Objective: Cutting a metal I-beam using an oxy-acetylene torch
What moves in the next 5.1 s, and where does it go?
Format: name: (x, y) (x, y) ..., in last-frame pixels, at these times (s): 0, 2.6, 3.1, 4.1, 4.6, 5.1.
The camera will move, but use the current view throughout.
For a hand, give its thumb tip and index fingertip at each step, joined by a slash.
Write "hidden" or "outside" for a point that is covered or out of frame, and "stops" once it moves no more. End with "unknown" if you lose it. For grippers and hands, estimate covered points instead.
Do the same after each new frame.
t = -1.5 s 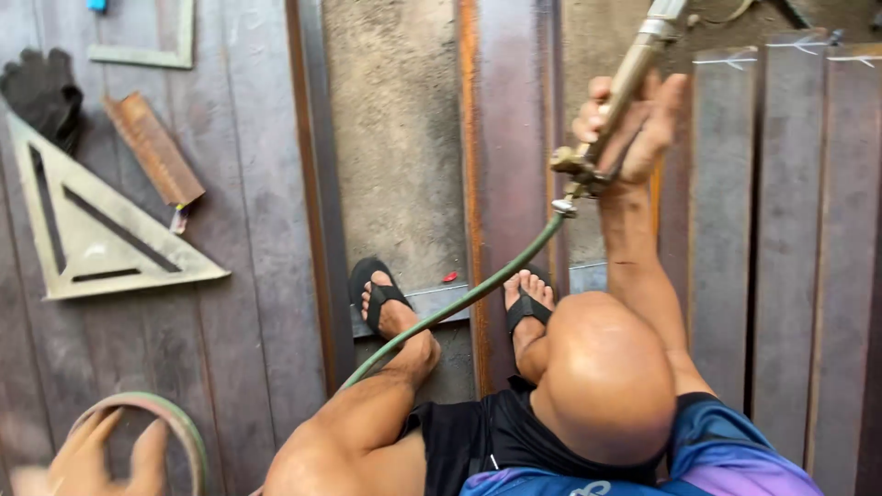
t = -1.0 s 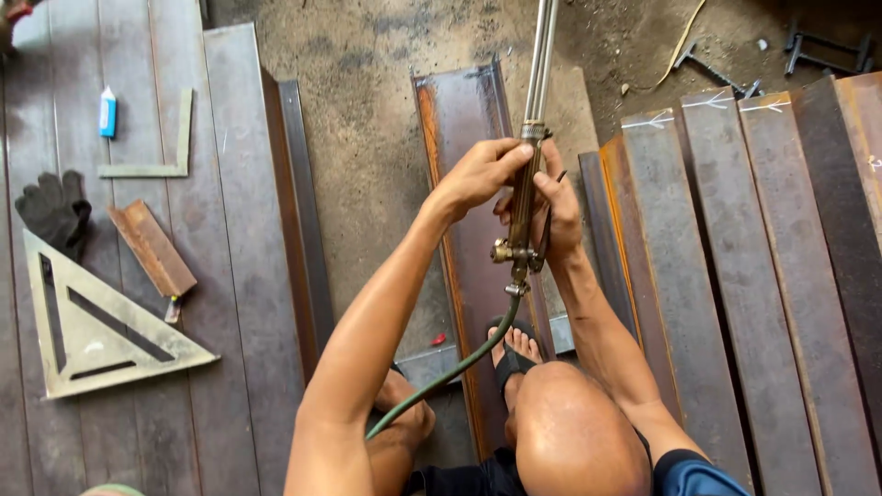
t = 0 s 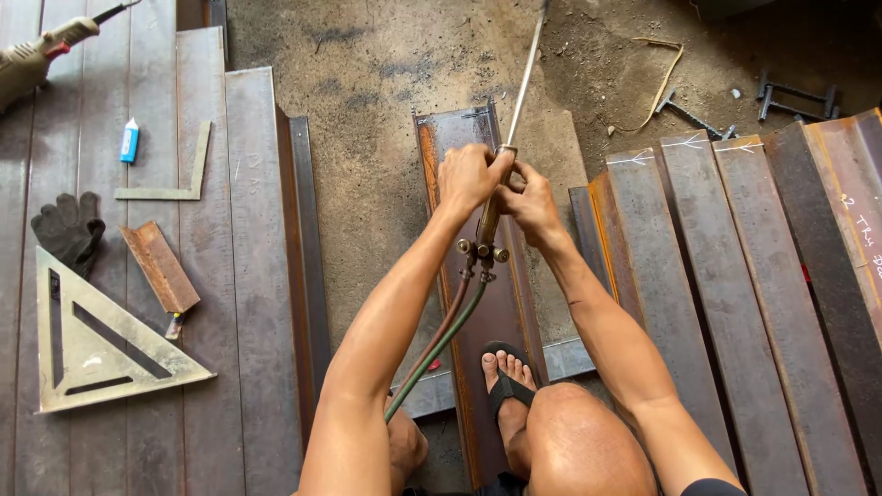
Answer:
oxy-acetylene cutting torch with hoses: (504, 165) (544, 164) (499, 242) (489, 212) stops
right hand: (491, 186)/(500, 160) (529, 119)/(523, 136) (500, 233)/(491, 233) (497, 217)/(489, 213) stops

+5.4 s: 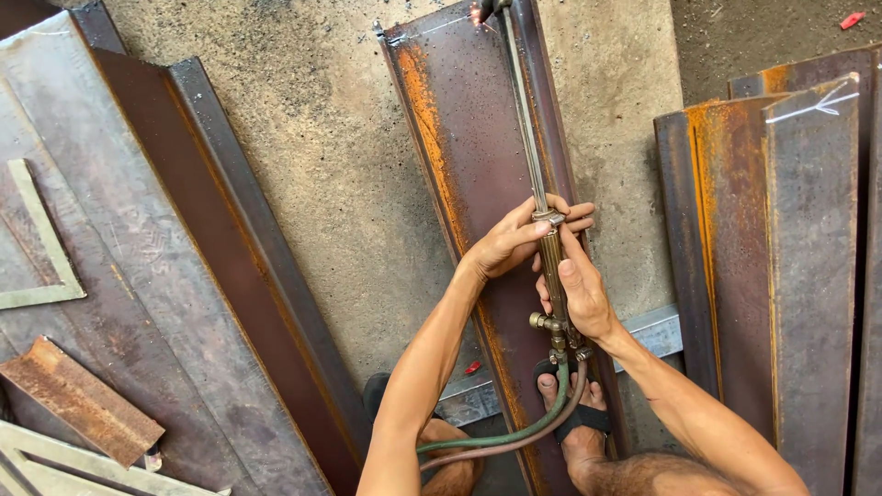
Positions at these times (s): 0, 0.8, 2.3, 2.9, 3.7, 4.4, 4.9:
left hand: (552, 226)/(570, 208) (562, 182)/(616, 186) (551, 175)/(611, 171) stops

